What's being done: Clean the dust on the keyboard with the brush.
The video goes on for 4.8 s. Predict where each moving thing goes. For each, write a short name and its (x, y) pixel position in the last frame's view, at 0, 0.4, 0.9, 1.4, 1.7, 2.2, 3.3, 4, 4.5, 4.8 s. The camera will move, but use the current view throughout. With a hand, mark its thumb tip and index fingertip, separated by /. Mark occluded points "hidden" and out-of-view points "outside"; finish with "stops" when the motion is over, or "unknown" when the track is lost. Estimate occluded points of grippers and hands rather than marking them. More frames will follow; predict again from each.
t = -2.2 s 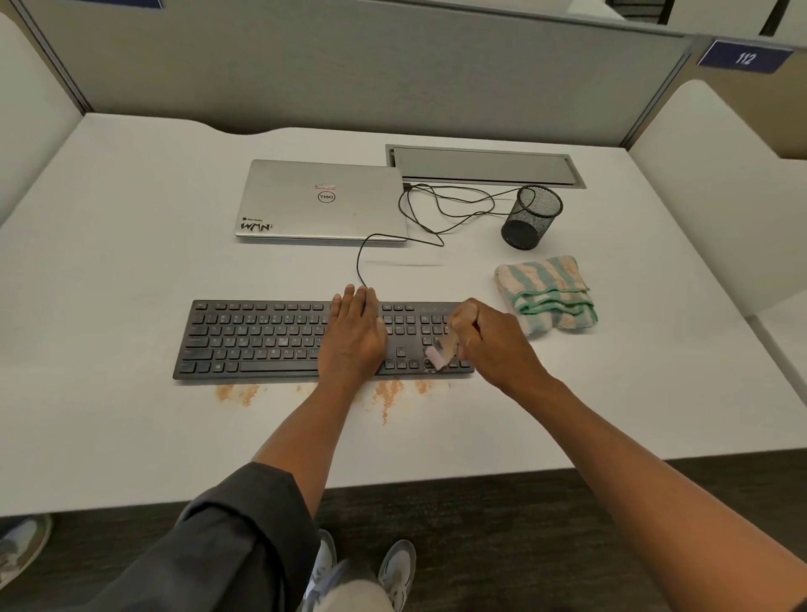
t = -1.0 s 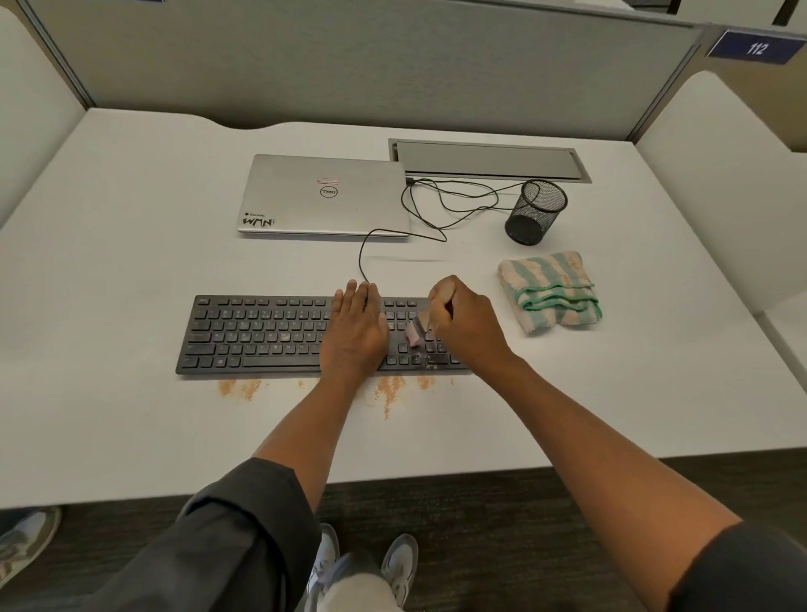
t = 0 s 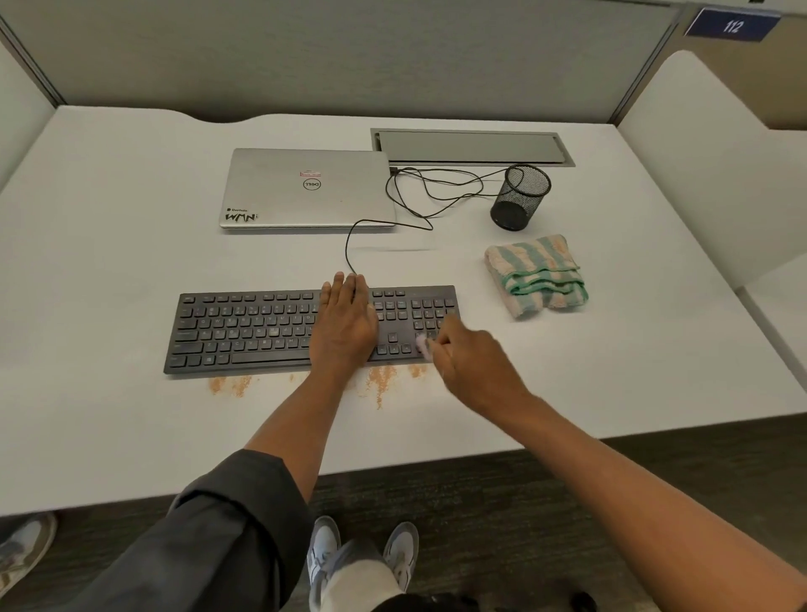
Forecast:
wooden-handled paintbrush: (435, 343) (446, 344) (425, 341) (441, 306) (425, 321) (455, 318) (443, 320) (448, 315) (468, 323) (413, 343)
right hand: (429, 341)/(440, 350) (446, 345)/(455, 353) (423, 334)/(432, 344) (440, 298)/(450, 304) (426, 307)/(432, 315) (460, 297)/(462, 307) (440, 306)/(444, 316) (452, 303)/(446, 315) (473, 314)/(466, 324) (420, 330)/(414, 343)

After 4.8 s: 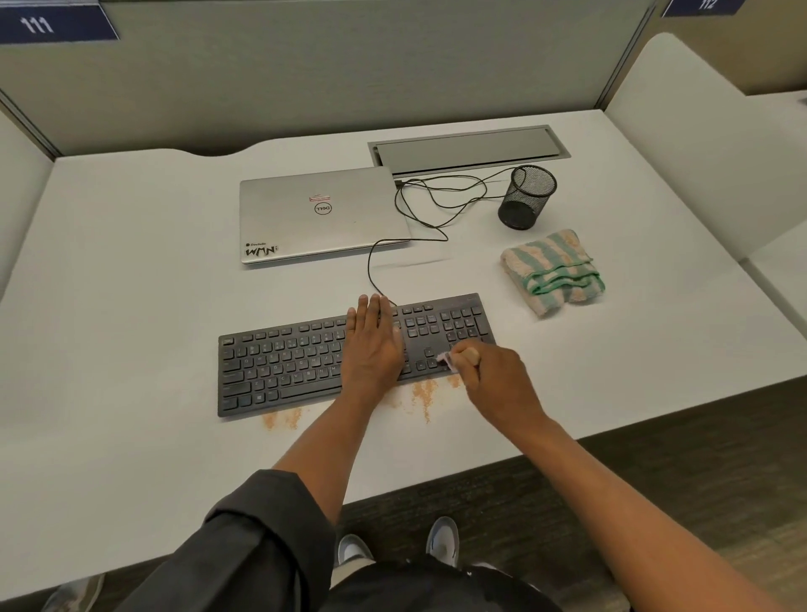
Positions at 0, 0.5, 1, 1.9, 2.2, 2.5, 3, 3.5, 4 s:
wooden-handled paintbrush: (458, 360) (462, 338) (449, 344) (433, 336) (434, 329) (429, 321) (444, 337) (440, 353) (433, 338)
left hand: (392, 327)/(378, 296) (357, 337)/(344, 305) (355, 338)/(342, 307) (355, 339)/(341, 306) (355, 339)/(341, 306) (356, 339)/(342, 306) (355, 339)/(341, 306) (355, 338)/(342, 306) (347, 341)/(336, 306)
right hand: (463, 347)/(458, 359) (463, 330)/(458, 338) (448, 342)/(447, 357) (436, 328)/(430, 337) (442, 321)/(439, 331) (434, 313)/(427, 324) (451, 335)/(441, 347) (447, 339)/(436, 353) (437, 329)/(435, 341)

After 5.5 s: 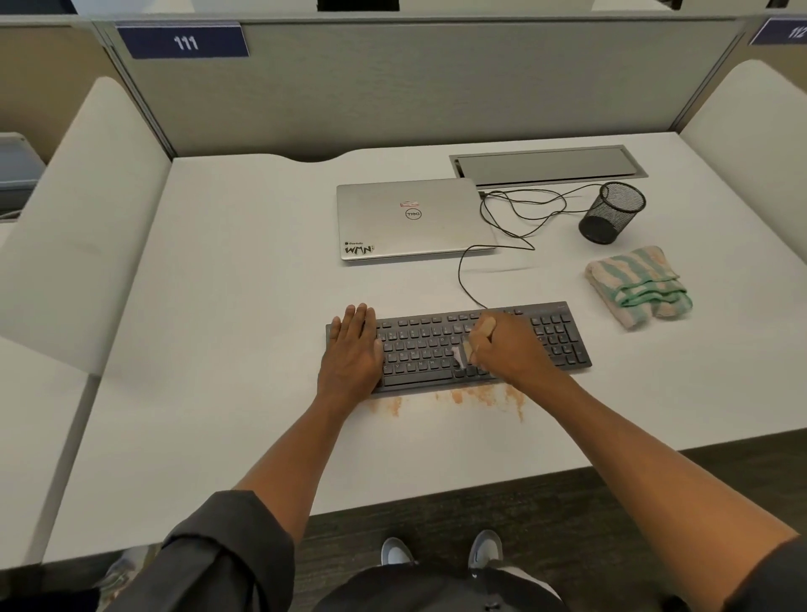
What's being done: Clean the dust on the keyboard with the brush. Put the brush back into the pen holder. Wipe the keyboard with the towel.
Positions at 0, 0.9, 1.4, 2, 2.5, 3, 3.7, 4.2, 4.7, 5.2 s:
wooden-handled paintbrush: (473, 343) (397, 343) (376, 343) (445, 337) (533, 303) (578, 270) (569, 262) (570, 266) stops
green and beige striped towel: (638, 286) (638, 286) (638, 286) (638, 286) (638, 286) (638, 286) (638, 286) (638, 286) (621, 292) (624, 294)
left hand: (374, 339)/(366, 308) (324, 357)/(315, 327) (324, 365)/(315, 333) (386, 338)/(384, 315) (503, 293)/(510, 305) (565, 242)/(568, 241) (559, 241)/(557, 242) (560, 245)/(556, 243) (623, 264)/(608, 246) (633, 280)/(604, 262)
right hand: (479, 334)/(476, 350) (401, 328)/(396, 341) (376, 328)/(374, 342) (452, 324)/(448, 334) (560, 294)/(548, 293) (592, 281)/(591, 272) (582, 271)/(574, 265) (581, 278)/(575, 270) (642, 270)/(651, 243) (635, 291)/(644, 257)

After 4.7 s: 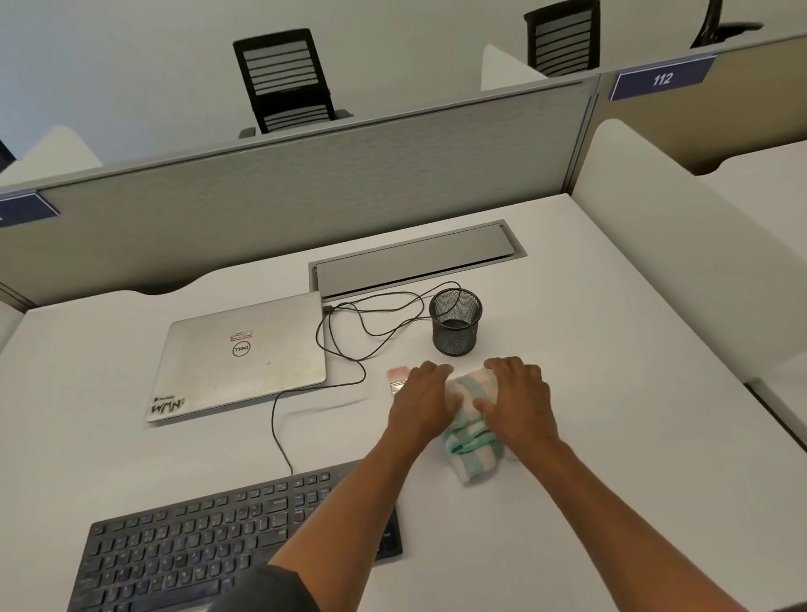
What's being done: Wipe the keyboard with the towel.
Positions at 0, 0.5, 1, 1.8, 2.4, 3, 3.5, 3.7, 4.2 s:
green and beige striped towel: (470, 423) (480, 421) (461, 422) (297, 489) (194, 520) (111, 523) (122, 505) (114, 535) (105, 573)
left hand: (458, 394)/(449, 368) (478, 410)/(451, 384) (475, 408)/(457, 392) (162, 530)/(167, 480) outside/(66, 533) outside/(73, 540) outside/(69, 542) outside/(74, 542) outside/(76, 543)
right hand: (476, 403)/(489, 365) (474, 429)/(491, 378) (440, 447)/(475, 376) (282, 522)/(298, 452) (149, 560)/(177, 493) (106, 547)/(85, 509) (115, 532)/(98, 501) (95, 576)/(85, 540) outside/(59, 581)

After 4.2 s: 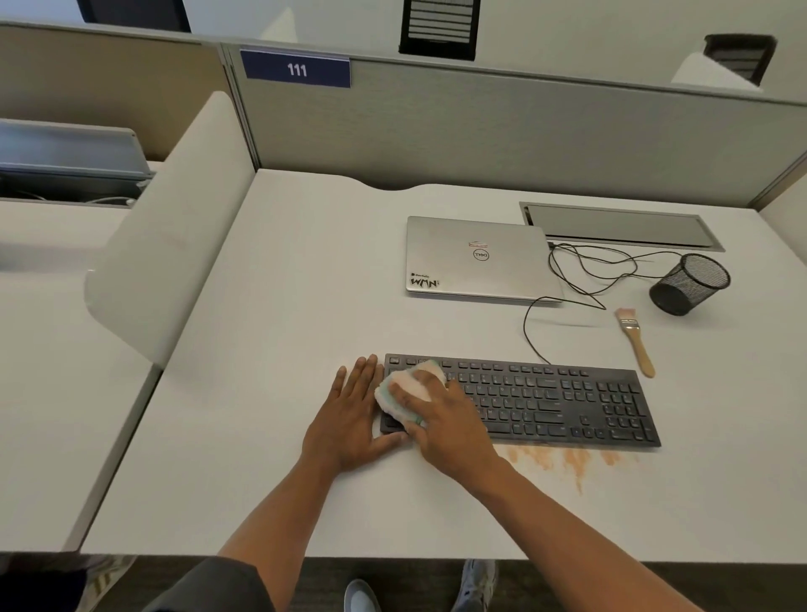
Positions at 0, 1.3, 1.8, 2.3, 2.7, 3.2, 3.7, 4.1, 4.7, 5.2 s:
green and beige striped towel: (410, 392) (489, 374) (447, 375) (397, 355) (397, 400) (444, 390) (480, 380) (483, 374) (454, 366) (557, 370)
left hand: (409, 431)/(381, 364) (408, 431)/(380, 363) (408, 431)/(382, 364) (409, 429)/(383, 365) (407, 428)/(383, 365) (405, 427)/(380, 363) (415, 377)/(404, 340) (423, 373)/(414, 341) stops
right hand: (408, 418)/(393, 384) (484, 399)/(486, 358) (458, 398)/(451, 360) (403, 366)/(391, 334) (396, 420)/(380, 390) (448, 412)/(432, 377) (489, 404)/(478, 366) (493, 404)/(475, 371) (455, 394)/(440, 359) (550, 386)/(537, 348)

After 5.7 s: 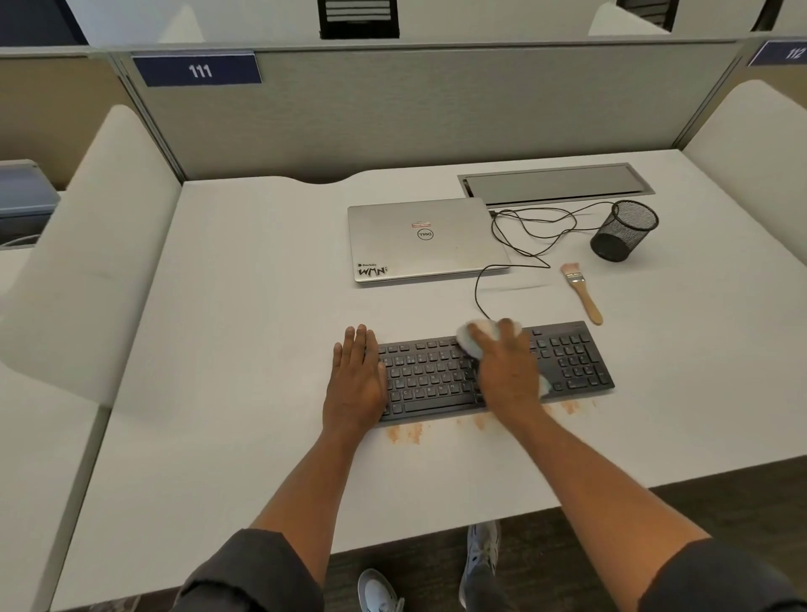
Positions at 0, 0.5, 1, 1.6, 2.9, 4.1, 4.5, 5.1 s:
green and beige striped towel: (488, 341) (430, 364) (501, 363) (479, 390) (499, 384) (532, 345) (486, 366) (485, 353)
left hand: (378, 362)/(367, 331) (378, 361)/(365, 331) (377, 362)/(365, 331) (377, 361)/(365, 332) (376, 362)/(364, 331) (395, 358)/(380, 331) (429, 354)/(413, 325) (446, 352)/(431, 324)
right hand: (496, 354)/(477, 326) (440, 388)/(418, 359) (512, 386)/(492, 358) (490, 433)/(468, 403) (515, 421)/(491, 393) (538, 367)/(525, 327) (510, 398)/(482, 373) (495, 377)/(475, 347)

